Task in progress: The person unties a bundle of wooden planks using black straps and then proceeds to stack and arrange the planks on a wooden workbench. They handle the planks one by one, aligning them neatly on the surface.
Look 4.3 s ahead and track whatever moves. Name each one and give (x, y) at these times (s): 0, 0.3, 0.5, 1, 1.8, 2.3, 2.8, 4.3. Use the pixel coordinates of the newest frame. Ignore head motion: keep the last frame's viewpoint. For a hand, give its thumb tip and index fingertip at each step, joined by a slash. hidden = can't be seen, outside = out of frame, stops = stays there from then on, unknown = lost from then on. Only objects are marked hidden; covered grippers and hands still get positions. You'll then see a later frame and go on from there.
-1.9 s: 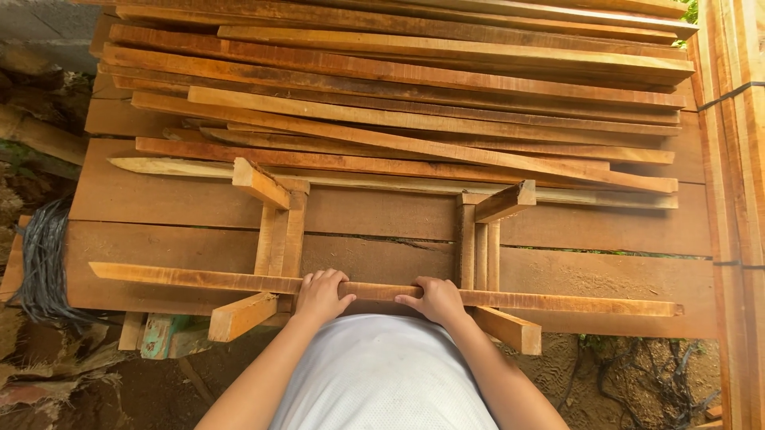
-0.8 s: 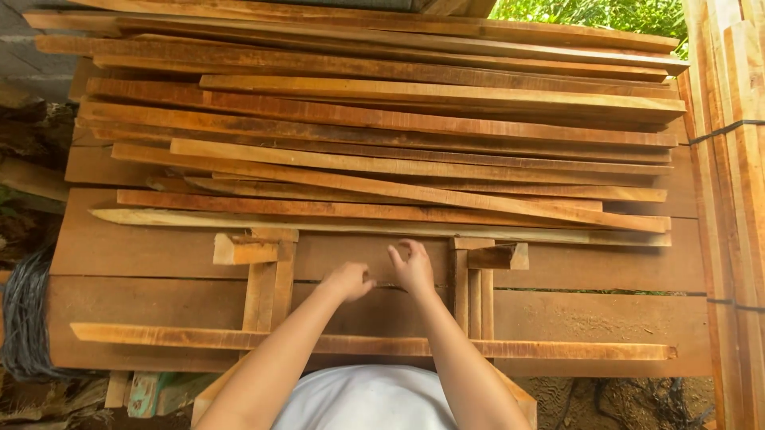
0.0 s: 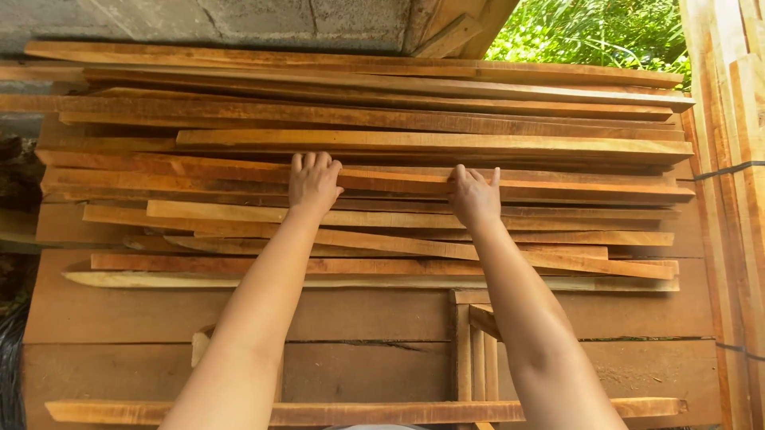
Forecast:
reddish-brown wooden plank: (382, 178) (389, 224) (387, 288) (379, 418) (348, 331) (349, 329) (356, 364) (356, 384)
left hand: (338, 190)/(333, 168) (326, 223)/(313, 199) (319, 272)/(311, 239) (327, 376)/(307, 345) (316, 320)/(319, 300) (316, 317)/(316, 304) (327, 363)/(316, 331) (342, 363)/(346, 351)
right hand: (457, 192)/(460, 181) (458, 238)/(472, 215) (466, 282)/(469, 249) (452, 369)/(466, 336) (403, 328)/(400, 303) (402, 329)/(407, 306) (402, 348)/(408, 331) (390, 374)/(395, 357)

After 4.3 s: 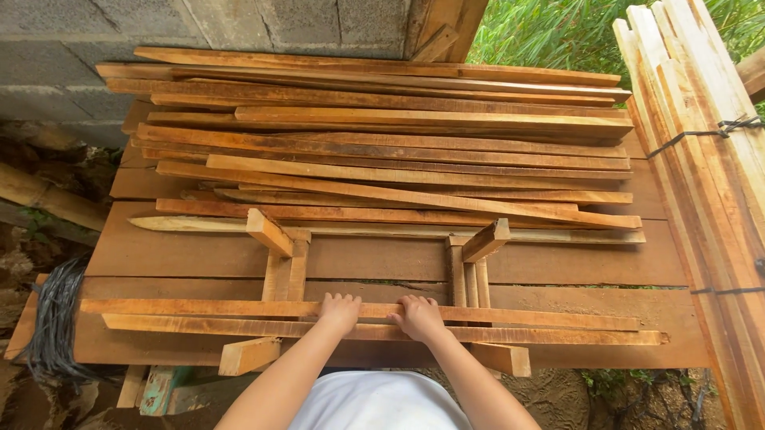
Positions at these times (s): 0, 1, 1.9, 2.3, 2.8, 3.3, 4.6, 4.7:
light orange wooden plank: (397, 195) (397, 195) (397, 195) (397, 195) (397, 195) (389, 195) (379, 249) (379, 253)
left hand: (351, 310)/(355, 305) (345, 340)/(343, 309) (357, 330)/(346, 304) (358, 331)/(346, 305) (358, 325)/(347, 311) (352, 224)/(349, 211) (333, 264)/(336, 238) (333, 266)/(337, 242)
right hand: (394, 316)/(399, 306) (381, 343)/(391, 311) (384, 342)/(393, 308) (384, 341)/(394, 307) (390, 288)/(401, 278) (413, 218)/(421, 199) (441, 268)/(435, 244) (434, 268)/(428, 246)

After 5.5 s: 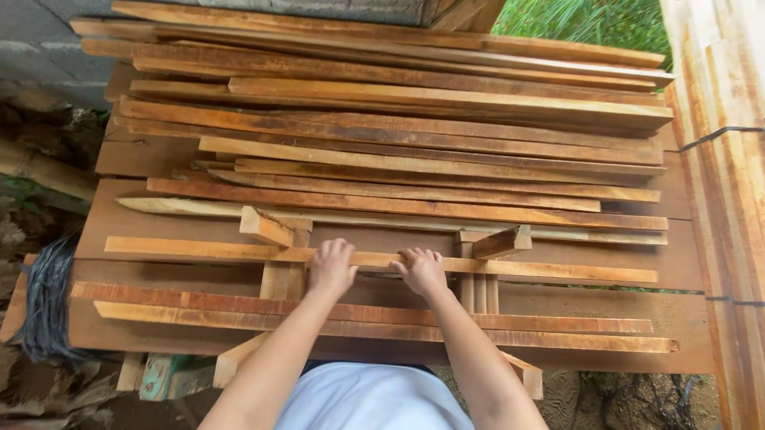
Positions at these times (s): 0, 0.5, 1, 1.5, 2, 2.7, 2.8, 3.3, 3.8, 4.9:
tan wooden plank with slanted end: (382, 331) (382, 331) (382, 331) (382, 331) (382, 331) (382, 331) (382, 331) (382, 331) (375, 329) (374, 259)
light orange wooden plank: (380, 259) (374, 290) (373, 291) (377, 270) (373, 291) stops
left hand: (353, 268)/(351, 249) (360, 333)/(368, 311) (360, 334)/(368, 312) (360, 333)/(368, 313) (359, 332)/(368, 311) (360, 332)/(368, 312) (360, 335)/(369, 314) (361, 329)/(369, 315) (351, 321)/(362, 310) (340, 263)/(345, 251)
right hand: (394, 265)/(400, 255) (384, 294)/(390, 284) (388, 294)/(395, 284) (388, 278)/(394, 266) (386, 294)/(394, 284) (389, 296)/(394, 284) (391, 292)/(393, 277) (382, 297)/(390, 284) (381, 314)/(389, 289) (389, 270)/(385, 256)

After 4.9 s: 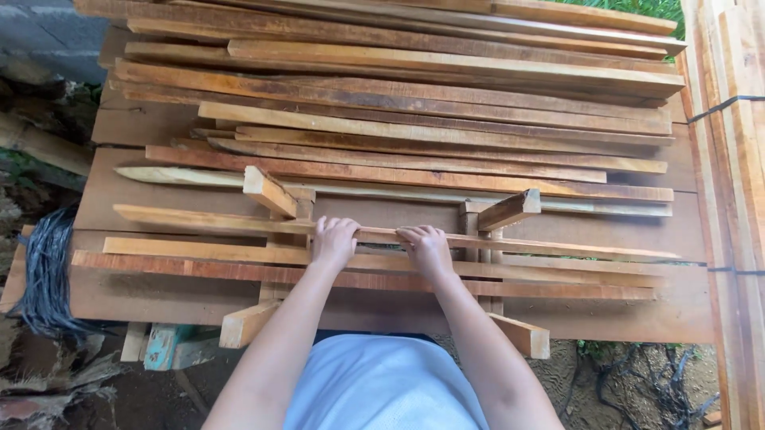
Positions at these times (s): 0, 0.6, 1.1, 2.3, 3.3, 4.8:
reddish-brown wooden plank: (366, 281) (365, 283) (366, 293) (363, 262) (370, 274) (376, 277)
light orange wooden plank: (382, 263) (384, 265) (386, 279) (384, 286) (388, 300) (388, 300)
left hand: (353, 241)/(357, 230) (357, 281)/(359, 275) (353, 302)/(359, 287) (361, 293)/(364, 276) (366, 286)/(361, 266) (369, 307)/(359, 267)
right hand: (402, 247)/(398, 234) (414, 296)/(405, 260) (415, 305)/(408, 287) (406, 297)/(408, 280) (418, 286)/(422, 267) (401, 283)/(409, 272)

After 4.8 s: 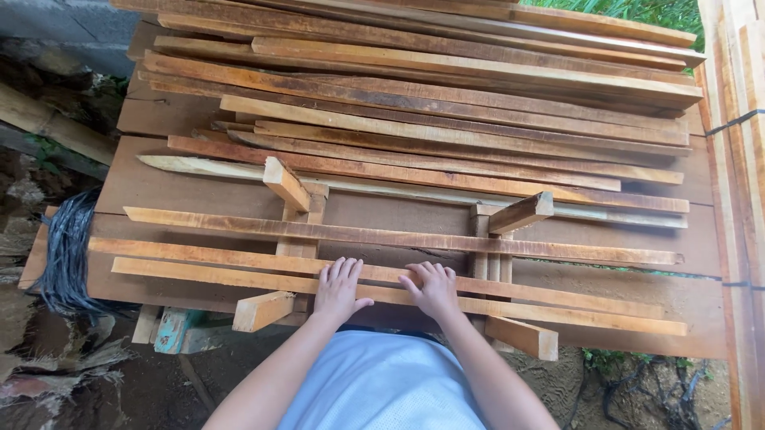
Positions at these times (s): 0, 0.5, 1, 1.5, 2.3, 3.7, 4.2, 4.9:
tan wooden plank with slanted end: (397, 239) (397, 239) (397, 239) (397, 239) (385, 274) (383, 285) stops
reddish-brown wooden plank: (377, 274) (372, 275) (369, 291) (368, 297) (367, 298) (369, 267) stops
left hand: (369, 304)/(359, 264) (363, 303)/(356, 266) (359, 304)/(359, 278) (352, 309)/(358, 289) (359, 308)/(366, 284) (358, 264)/(362, 260) (360, 319)/(368, 283) (355, 308)/(357, 256)
right hand: (401, 281)/(409, 270) (397, 283)/(408, 273) (403, 307)/(408, 293) (403, 315)/(400, 292) (392, 278)/(400, 274) (397, 271)/(402, 266) (370, 266)/(386, 274) (407, 314)/(404, 258)

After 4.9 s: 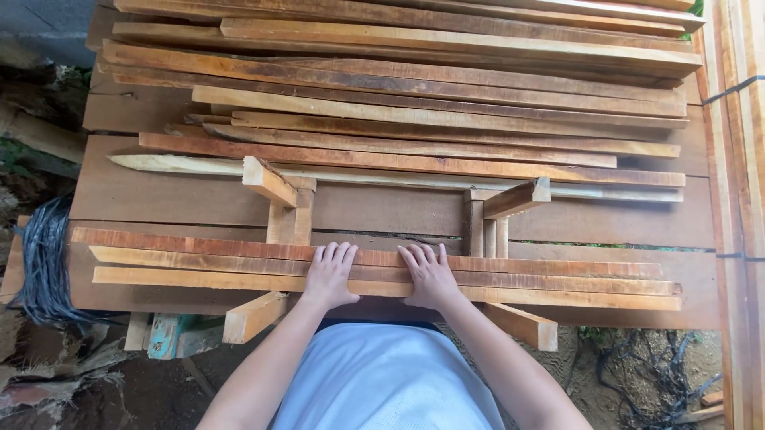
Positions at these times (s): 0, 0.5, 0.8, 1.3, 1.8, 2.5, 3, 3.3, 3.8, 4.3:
pale yellow wooden plank: (461, 37) (461, 37) (461, 37) (461, 37) (461, 37) (461, 37) (461, 37) (461, 37) (461, 37) (456, 59)
left hand: (353, 300)/(353, 247) (354, 297)/(351, 247) (354, 302)/(351, 251) (360, 300)/(364, 254) (369, 299)/(359, 248) (387, 256)/(371, 246) (372, 135)/(366, 109) (373, 113)/(358, 75) (374, 122)/(363, 93) (367, 98)/(359, 88)
right hand: (406, 303)/(401, 247) (417, 301)/(418, 249) (418, 304)/(419, 251) (394, 257)/(415, 261) (391, 259)/(412, 260) (401, 222)/(407, 226) (444, 127)/(455, 113) (440, 110)/(463, 77) (446, 83)/(471, 55) (472, 81)/(480, 62)

